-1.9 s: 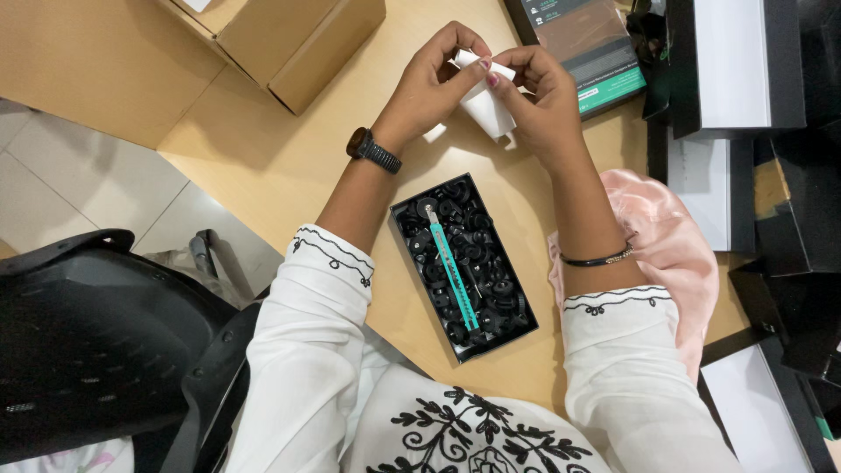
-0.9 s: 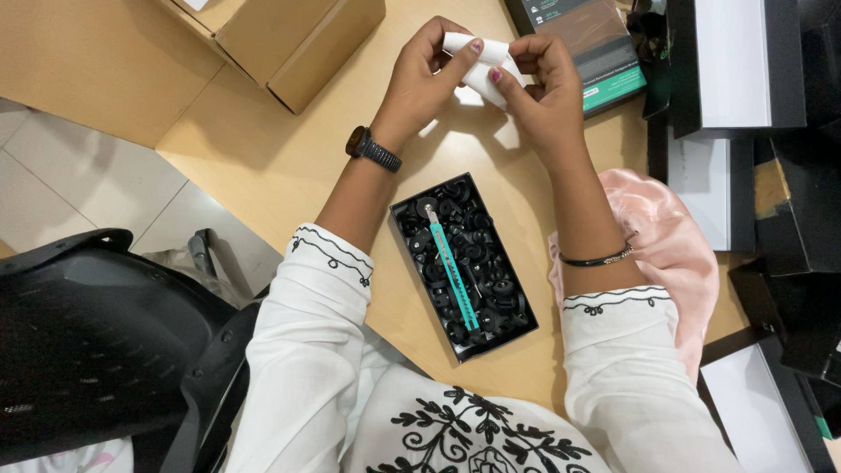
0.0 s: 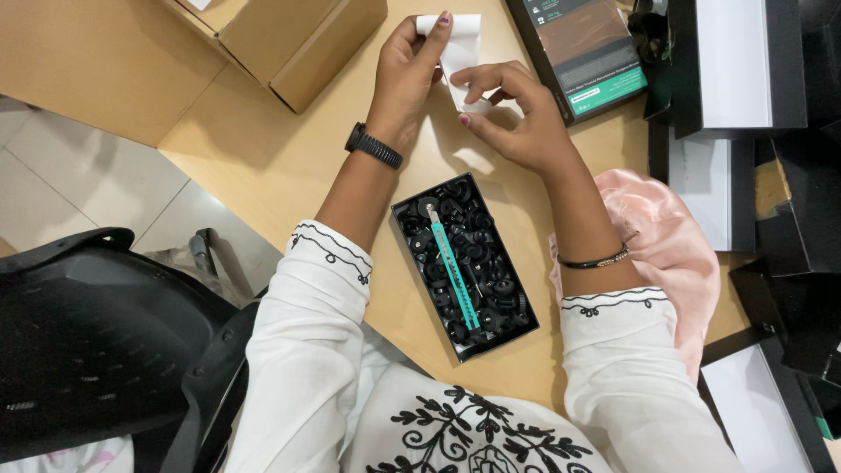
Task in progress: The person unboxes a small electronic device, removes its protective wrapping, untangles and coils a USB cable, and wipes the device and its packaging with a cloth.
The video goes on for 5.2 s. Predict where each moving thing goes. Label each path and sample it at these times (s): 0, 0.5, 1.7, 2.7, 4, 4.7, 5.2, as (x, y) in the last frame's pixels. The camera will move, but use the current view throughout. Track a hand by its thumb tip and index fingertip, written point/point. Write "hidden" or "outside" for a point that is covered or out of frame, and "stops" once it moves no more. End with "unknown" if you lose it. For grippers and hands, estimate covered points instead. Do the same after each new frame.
thin white paper roll: (457, 47) (451, 46) (457, 56) (489, 83) (499, 85) (492, 96) (495, 89)
left hand: (443, 19)/(449, 34) (435, 15)/(436, 25) (450, 23)/(442, 13) (496, 62)/(498, 60) (511, 84)/(503, 93) (496, 58)/(492, 51) (499, 57)/(482, 60)
right hand: (463, 119)/(473, 102) (461, 123)/(470, 104) (515, 57)/(516, 62) (503, 69)/(513, 48) (513, 63)/(524, 41) (501, 69)/(510, 51) (499, 75)/(508, 45)

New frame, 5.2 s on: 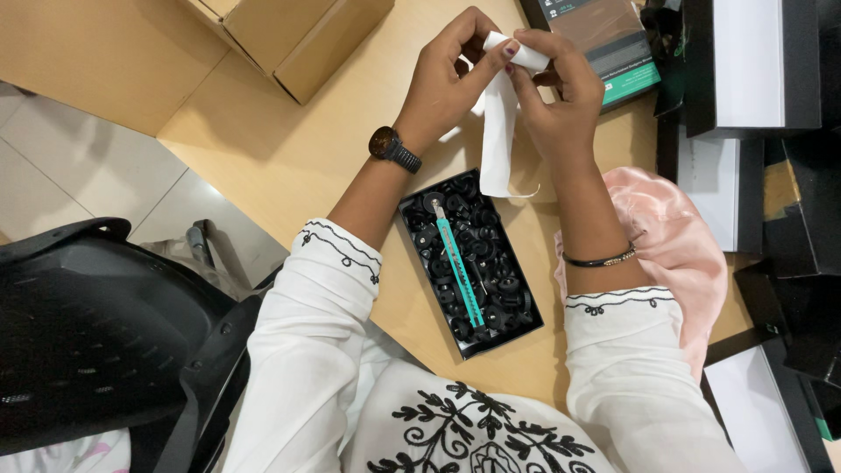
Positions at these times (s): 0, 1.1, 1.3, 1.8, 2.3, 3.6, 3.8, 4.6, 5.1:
left hand: (511, 49)/(493, 51) (502, 50)/(498, 55) (502, 50)/(497, 56) (500, 46)/(499, 54) (504, 60)/(504, 41) (504, 63)/(503, 62) stops

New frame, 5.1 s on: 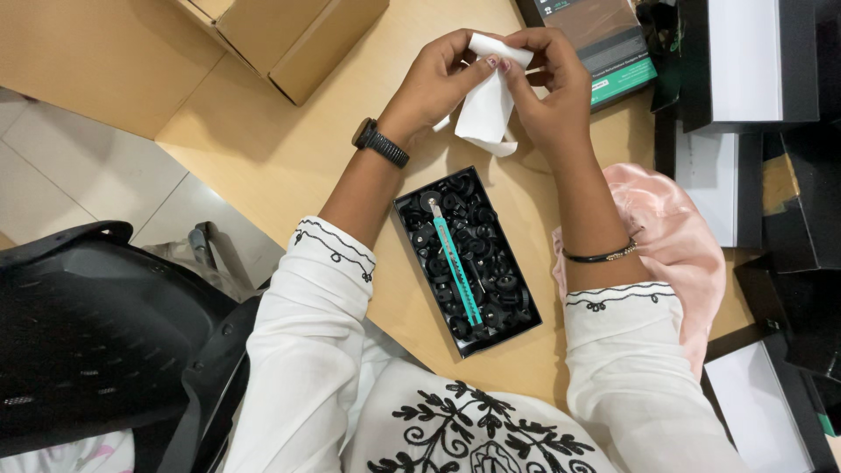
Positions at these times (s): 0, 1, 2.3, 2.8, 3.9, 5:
thin white paper roll: (491, 79) (491, 77) (488, 72) (494, 63) stops
left hand: (493, 62)/(498, 46) (492, 49)/(489, 59) (487, 52)/(487, 53) (491, 57)/(492, 46) (494, 58)/(491, 66) (490, 66)/(487, 61)

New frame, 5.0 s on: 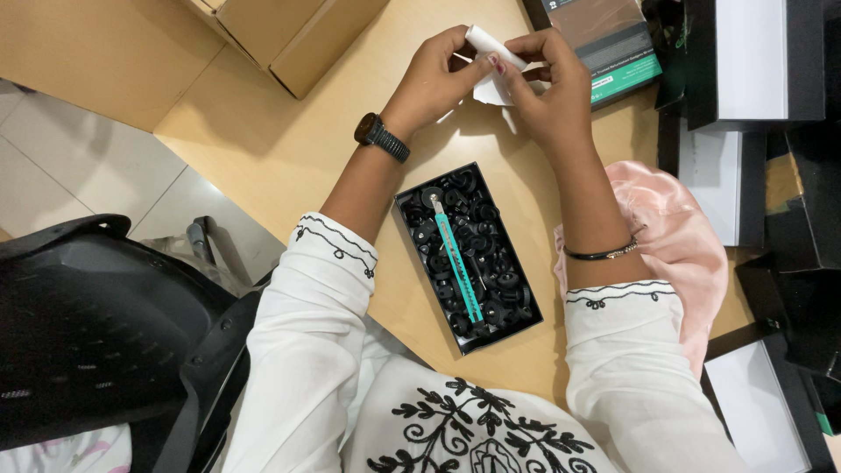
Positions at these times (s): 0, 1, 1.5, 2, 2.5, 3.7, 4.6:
thin white paper roll: (495, 55) (498, 87) (500, 93) (489, 98) (492, 81) (496, 72) (488, 69)
left hand: (490, 61)/(486, 56) (499, 80)/(510, 77) (500, 80)/(505, 86) (496, 87)/(484, 96) (493, 76)/(490, 76) (491, 70)/(490, 48) (489, 64)/(484, 64)
right hand: (500, 64)/(514, 52) (482, 144)/(488, 32) (480, 136)/(492, 61) (468, 130)/(489, 63) (474, 112)/(483, 51) (495, 75)/(495, 26) (503, 85)/(487, 32)

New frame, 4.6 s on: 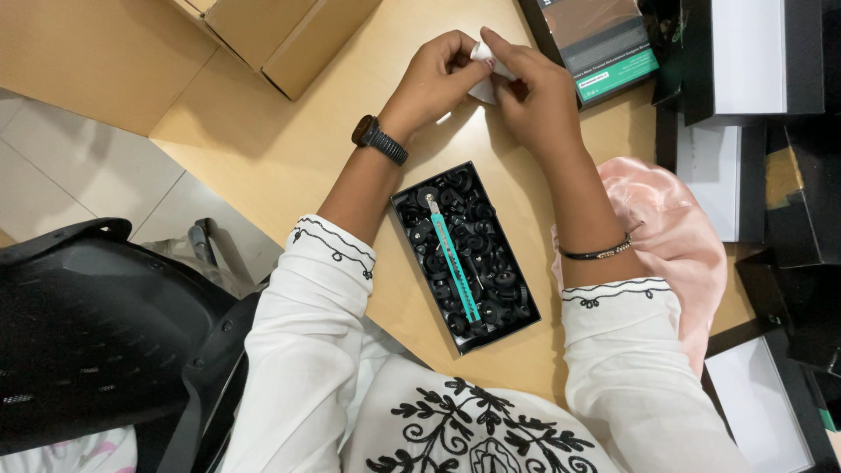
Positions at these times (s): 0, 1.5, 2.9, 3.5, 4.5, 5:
thin white paper roll: (486, 68) (502, 55) (502, 254) (500, 264) stops
black tray of small parts with teal cutter: (465, 258) (465, 258) (465, 258) (476, 261) stops
left hand: (488, 63)/(483, 63) (490, 64)/(494, 52) (465, 163)/(459, 129) (452, 220)/(457, 201) (456, 224)/(461, 207) (459, 223)/(464, 208)
right hand: (502, 84)/(485, 31) (514, 51)/(504, 40) (505, 267)/(519, 252) (500, 277)/(510, 267) (517, 284)/(522, 253) (508, 286)/(527, 233)

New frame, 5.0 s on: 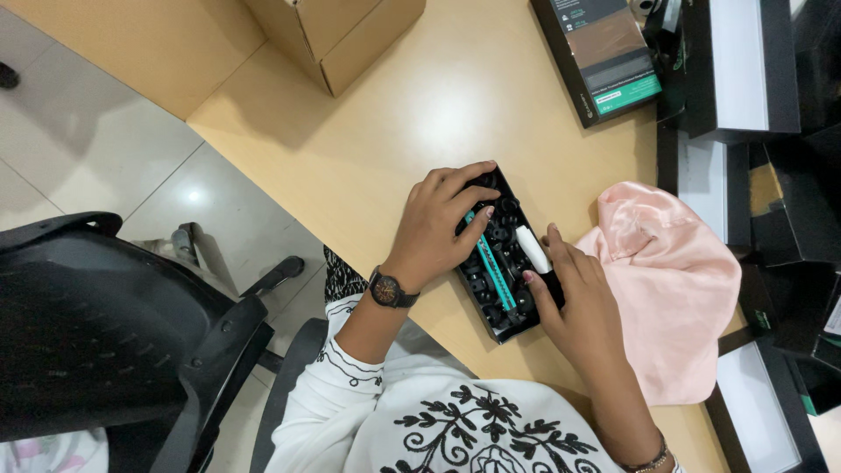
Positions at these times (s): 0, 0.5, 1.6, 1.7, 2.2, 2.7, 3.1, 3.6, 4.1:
thin white paper roll: (532, 250) (531, 240) (504, 244) (504, 244) (486, 175) (424, 87) (437, 84) (445, 102) (452, 118)
black tray of small parts with teal cutter: (499, 256) (500, 254) (481, 266) (481, 265) (477, 213) (427, 122) (434, 121) (442, 155) (442, 155)
thick white paper roll: (644, 4) hidden hidden outside outside outside (555, 74) (458, 126) (474, 137)
left hand: (487, 212)/(493, 197) (491, 210)/(496, 196) (436, 306)/(461, 190) (439, 310)/(470, 188) (469, 261)/(483, 165) (467, 166)/(432, 79) (481, 165)/(426, 61) (489, 183)/(419, 83) (490, 195)/(429, 92)
right hand: (529, 275)/(550, 224) (539, 268)/(537, 235) (620, 16)/outside (636, 6)/outside outside outside (541, 47)/(559, 52) (458, 142)/(462, 106) (483, 154)/(460, 122)

